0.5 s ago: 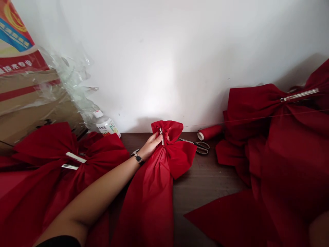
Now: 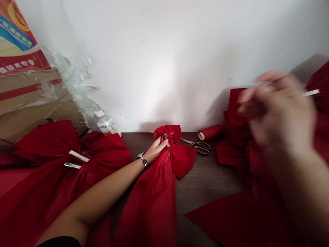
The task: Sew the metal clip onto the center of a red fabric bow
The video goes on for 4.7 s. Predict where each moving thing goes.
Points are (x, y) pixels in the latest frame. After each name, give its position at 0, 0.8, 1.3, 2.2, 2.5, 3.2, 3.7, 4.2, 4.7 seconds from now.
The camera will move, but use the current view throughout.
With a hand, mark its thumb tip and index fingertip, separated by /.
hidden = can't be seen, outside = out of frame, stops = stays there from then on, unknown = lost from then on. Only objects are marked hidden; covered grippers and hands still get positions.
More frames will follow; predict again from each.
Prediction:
red fabric bow with metal clip: (162, 168) (163, 173) (165, 175) (165, 175) (166, 176) (166, 175) (168, 177) (166, 174) (166, 175)
sewing needle with red thread: (253, 86) (180, 143) (184, 143) (183, 143) (183, 144) (186, 145) (184, 147) (183, 143) (182, 143)
left hand: (168, 140)/(171, 134) (175, 148)/(175, 145) (177, 150)/(177, 144) (176, 149)/(176, 141) (177, 151)/(175, 144) (176, 149)/(175, 138) (180, 155)/(180, 143) (176, 149)/(175, 136) (176, 151)/(174, 138)
right hand: (251, 89)/(250, 84) (179, 143)/(184, 143) (182, 143)/(188, 142) (181, 142)/(184, 142) (181, 144)/(185, 143) (187, 145)/(188, 145) (187, 145)/(188, 146) (187, 145)/(187, 145) (183, 141)/(183, 142)

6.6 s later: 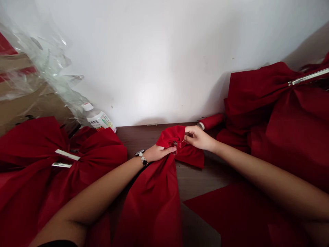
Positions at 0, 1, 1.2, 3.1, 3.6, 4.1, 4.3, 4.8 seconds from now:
sewing needle with red thread: (182, 140) (180, 141) (180, 140) hidden hidden (194, 118) (174, 136) (171, 144)
left hand: (176, 148)/(181, 145) (175, 146)/(178, 143) (176, 148)/(177, 141) (175, 147)/(177, 143) (176, 146)/(179, 145) (172, 145)/(176, 143) (172, 146)/(175, 139) (172, 147)/(174, 141)
right hand: (178, 139)/(178, 142) (180, 140)/(179, 141) (178, 139)/(176, 136) unknown

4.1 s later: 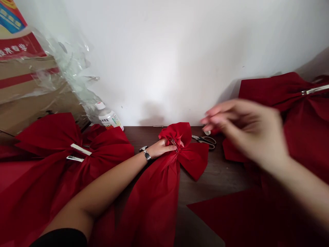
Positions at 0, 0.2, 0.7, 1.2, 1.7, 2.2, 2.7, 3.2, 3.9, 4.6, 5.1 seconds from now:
sewing needle with red thread: (205, 121) (182, 138) (178, 146) (178, 147) (178, 147) (178, 147) (178, 148) stops
right hand: (205, 126)/(202, 124) (185, 138)/(185, 141) (184, 148)/(184, 150) (183, 150)/(183, 152) (183, 152)/(184, 153) (183, 151)/(184, 152) (183, 152)/(183, 154) (182, 150)/(184, 152) (184, 151)/(185, 155) (181, 150)/(182, 154) (181, 152)/(185, 153)

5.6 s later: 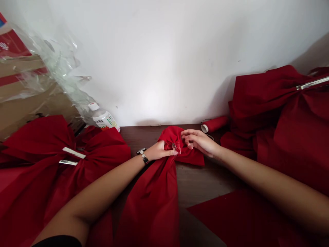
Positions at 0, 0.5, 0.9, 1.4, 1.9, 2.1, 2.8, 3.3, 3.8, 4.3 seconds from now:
left hand: (178, 154)/(178, 147) (179, 151)/(180, 145) (181, 156)/(183, 151) (182, 158)/(186, 152) (181, 159)/(183, 156) (182, 160)/(185, 156) (183, 161)/(185, 157) (181, 159)/(185, 151) (182, 159)/(185, 149) (182, 157)/(183, 147)
right hand: (184, 137)/(180, 134) (186, 135)/(188, 136) (180, 145)/(182, 144) (181, 147)/(182, 144) (183, 147)/(187, 145) (183, 150)/(187, 147) (182, 154)/(183, 151) (182, 150)/(187, 147) (183, 150)/(185, 147) (184, 147)/(188, 146)

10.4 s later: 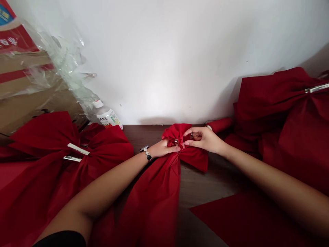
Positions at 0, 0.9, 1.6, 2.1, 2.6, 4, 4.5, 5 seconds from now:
sewing needle with red thread: (184, 142) (188, 140) (189, 140) (189, 144) stops
right hand: (185, 142)/(185, 138) (188, 140)/(186, 137) (186, 141)/(186, 139) (185, 144)/(187, 142) (185, 144)/(188, 141) (186, 142)/(189, 143) (185, 141)/(190, 143) (187, 145)/(191, 147)

